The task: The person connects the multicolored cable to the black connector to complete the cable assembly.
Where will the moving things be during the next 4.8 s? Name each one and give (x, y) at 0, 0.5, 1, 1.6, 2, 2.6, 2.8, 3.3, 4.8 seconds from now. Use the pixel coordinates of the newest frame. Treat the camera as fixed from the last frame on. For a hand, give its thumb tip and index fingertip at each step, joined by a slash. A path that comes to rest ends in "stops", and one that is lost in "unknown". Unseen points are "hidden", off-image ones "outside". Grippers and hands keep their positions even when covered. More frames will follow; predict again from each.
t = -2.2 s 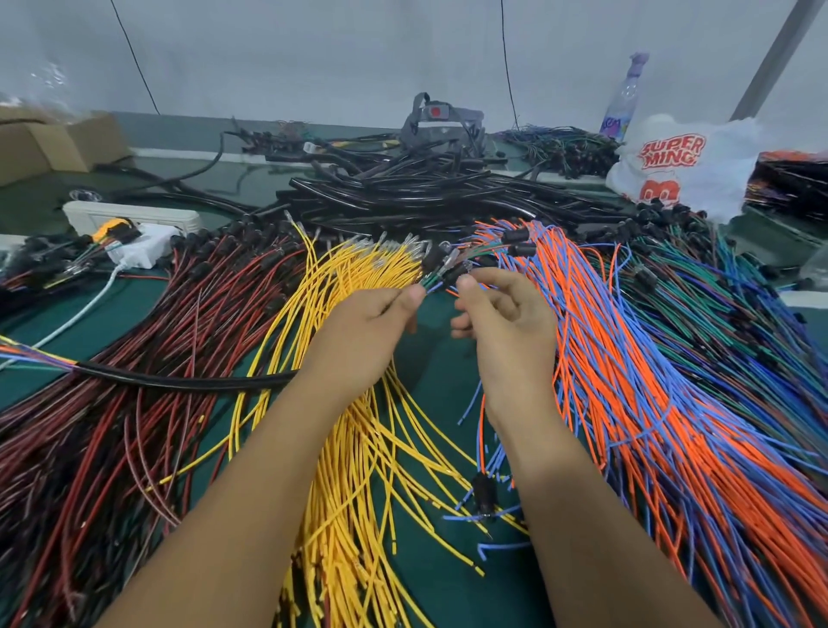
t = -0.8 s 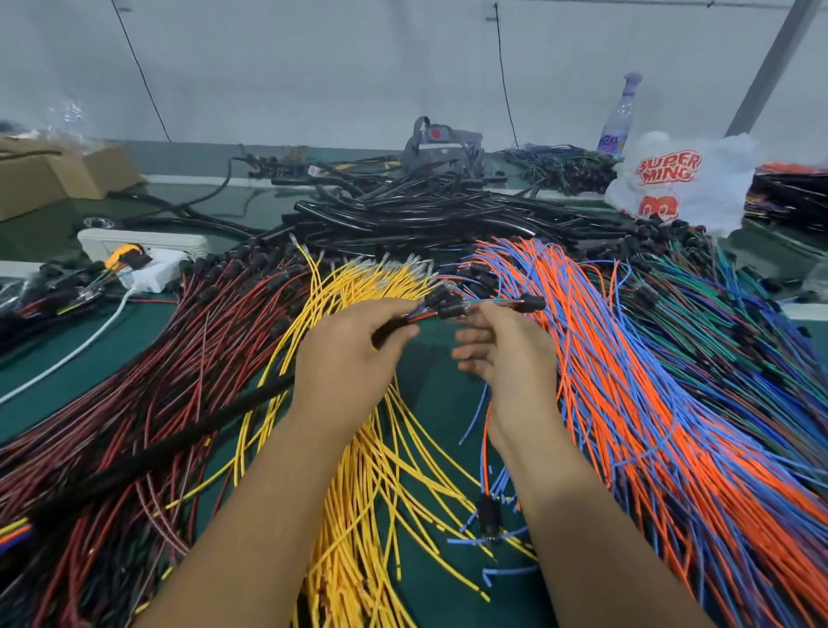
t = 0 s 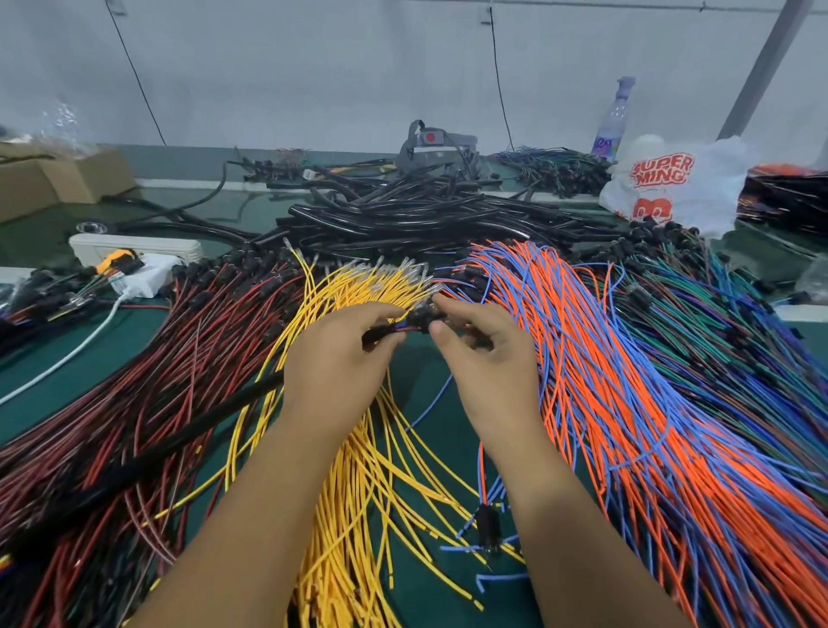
black-sleeved multicolored cable assembly: (233, 405) (232, 419) (225, 423) (233, 416) (227, 415) (216, 403) (213, 410) (188, 427) outside
left hand: (399, 330)/(402, 305) (411, 347)/(417, 334) (385, 313)/(408, 334) (406, 325)/(399, 373) (408, 322)/(403, 292) (409, 340)/(416, 318) (405, 343)/(410, 326) (404, 343)/(408, 327) (119, 341)/(140, 347)
right hand: (431, 324)/(434, 293) (427, 324)/(421, 311) (458, 313)/(453, 300) (437, 328)/(422, 322) (431, 329)/(432, 318) (447, 309)/(442, 306) (435, 319)/(429, 312) (449, 317)/(441, 316) (250, 441)/(233, 415)

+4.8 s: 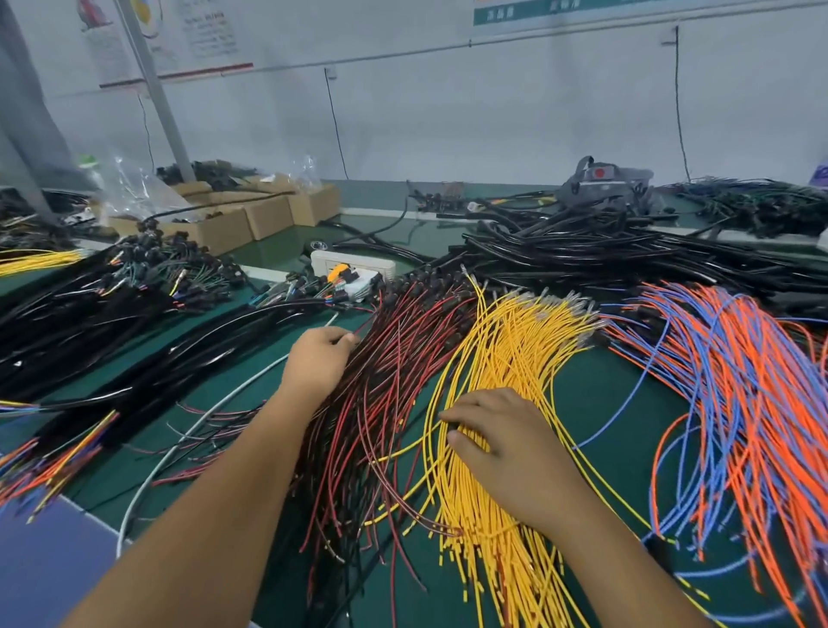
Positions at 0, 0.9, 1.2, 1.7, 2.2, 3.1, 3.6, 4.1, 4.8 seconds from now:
bunch of multicolored wires with black connectors: hidden hidden hidden (559, 369) (498, 440) (516, 448) (555, 433) (513, 442) (501, 443)
left hand: (349, 331)/(358, 338) (367, 300)/(376, 313) (355, 295)/(366, 308) (572, 290)/(591, 283) (504, 322)/(520, 318) (565, 335)/(585, 366) (591, 371)/(589, 397) (540, 343)/(556, 356) (516, 329)/(525, 341)
right hand: (445, 423)/(430, 402) (455, 416)/(439, 415) (454, 417)/(440, 415) (536, 376)/(529, 384) (561, 401)/(559, 407) (626, 341)/(620, 343) (623, 347)/(609, 362) (634, 396)/(619, 382) (533, 439)/(507, 447)

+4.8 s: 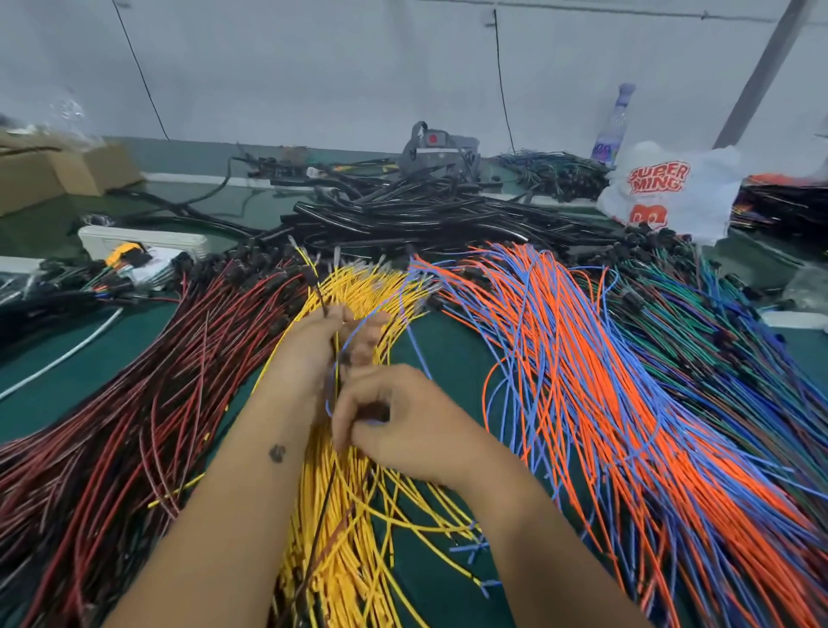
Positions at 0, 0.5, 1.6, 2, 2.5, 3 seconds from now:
bunch of multicolored wires with black connectors: (331, 434) (347, 422) (329, 413) (343, 406) (354, 407) (344, 408)
left hand: (344, 303)/(351, 315) (368, 286)/(375, 310) (337, 295)/(367, 305) (332, 293)/(357, 295) (363, 278)/(383, 297) (327, 277)/(345, 270)
right hand: (363, 422)/(332, 439) (473, 312)/(485, 283) (450, 311)/(440, 318) (378, 398)/(384, 401) (390, 342)/(395, 314) (423, 323)/(422, 335)

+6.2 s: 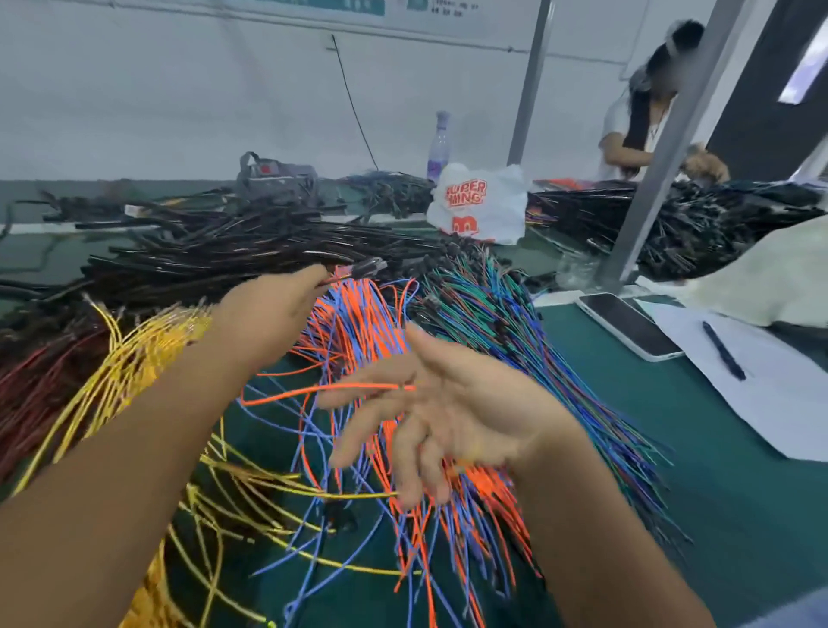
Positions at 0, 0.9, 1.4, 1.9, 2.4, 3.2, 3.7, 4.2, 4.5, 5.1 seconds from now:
bunch of multicolored wires with black connectors: (233, 382) (364, 449) (367, 455) (366, 459) (368, 454) (198, 424) (230, 432) (236, 433) (249, 438) (254, 436)
left hand: (324, 285)/(317, 286) (360, 338)/(372, 353) (359, 338)/(374, 354) (357, 340)/(376, 354) (358, 343)/(376, 357) (191, 312)/(213, 311) (228, 332)/(259, 332) (251, 340)/(262, 358) (269, 353)/(280, 362) (269, 353)/(292, 361)
right hand: (369, 345)/(338, 385) (496, 323)/(497, 339) (544, 281)/(539, 285) (461, 338)/(474, 324) (512, 276)/(518, 283) (257, 318)/(245, 322) (228, 371)/(222, 377) (230, 317)/(235, 341) (253, 295)/(241, 302) (260, 305)/(261, 290)

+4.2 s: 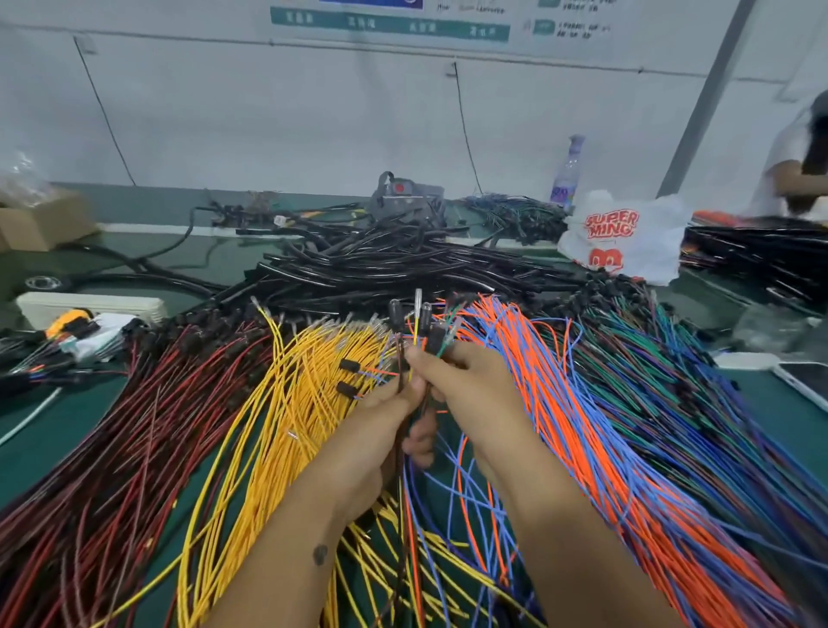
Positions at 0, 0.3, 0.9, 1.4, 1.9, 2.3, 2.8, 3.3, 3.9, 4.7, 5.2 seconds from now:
bunch of multicolored wires with black connectors: (408, 479) (423, 489) (424, 484) (413, 491) (420, 505) (432, 500) (517, 361) (545, 407) (549, 395) (551, 404) (526, 416)
left hand: (425, 375)/(437, 398) (445, 393)/(469, 410) (443, 392)/(472, 407) (435, 381)/(457, 393) (442, 379)/(458, 427) (501, 394)/(518, 425) (378, 397)/(355, 439) (401, 418)/(394, 437) (399, 433)/(395, 452) (363, 412)/(368, 412) (259, 359)/(327, 339)
right hand: (408, 347)/(416, 376) (436, 327)/(420, 332) (437, 337)/(438, 321) (448, 329)/(419, 352) (432, 369)/(422, 391) (498, 340)/(494, 375) (650, 311)/(643, 336) (407, 396)/(397, 421) (414, 401)/(415, 423) (415, 401)/(416, 409) (386, 417)/(386, 425)

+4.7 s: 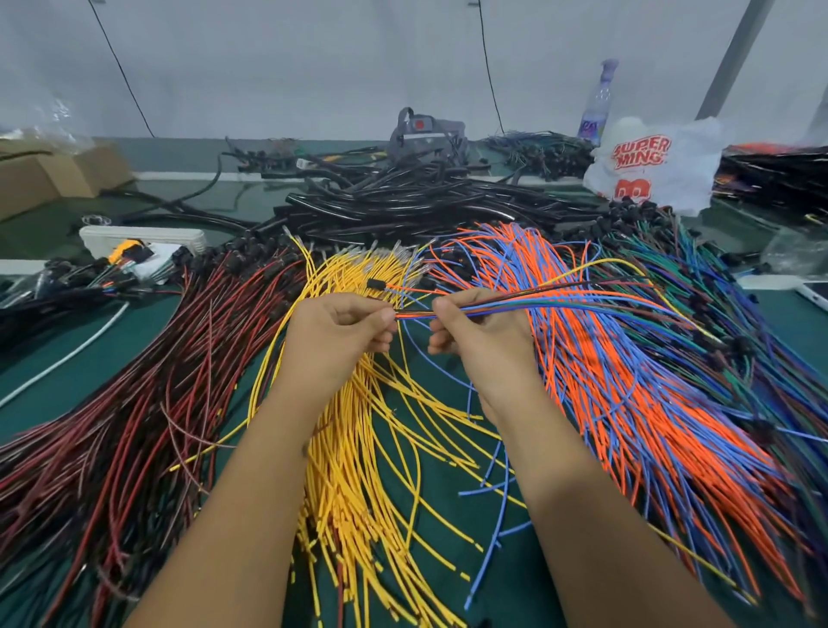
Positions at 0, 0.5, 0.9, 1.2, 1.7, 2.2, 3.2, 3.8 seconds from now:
bunch of multicolored wires with black connectors: (563, 298) (538, 304) (533, 309) (557, 301) (567, 284) (575, 295) (569, 293) (583, 283)
black sleeve tube: hidden hidden hidden hidden hidden hidden (401, 202) (255, 315)
left hand: (391, 311)/(395, 309) (299, 261)/(357, 249) (339, 260)/(374, 250) (413, 310)/(406, 293) (395, 297)/(400, 296) (371, 235)/(386, 228) (354, 192)/(370, 180) (413, 321)/(408, 296)
right hand: (437, 302)/(439, 308) (412, 310)/(412, 315) (405, 312)/(400, 315) (428, 298)/(422, 300) (427, 291)/(422, 295) (439, 303)/(435, 308) (445, 302)/(439, 311) (461, 298)/(450, 309)

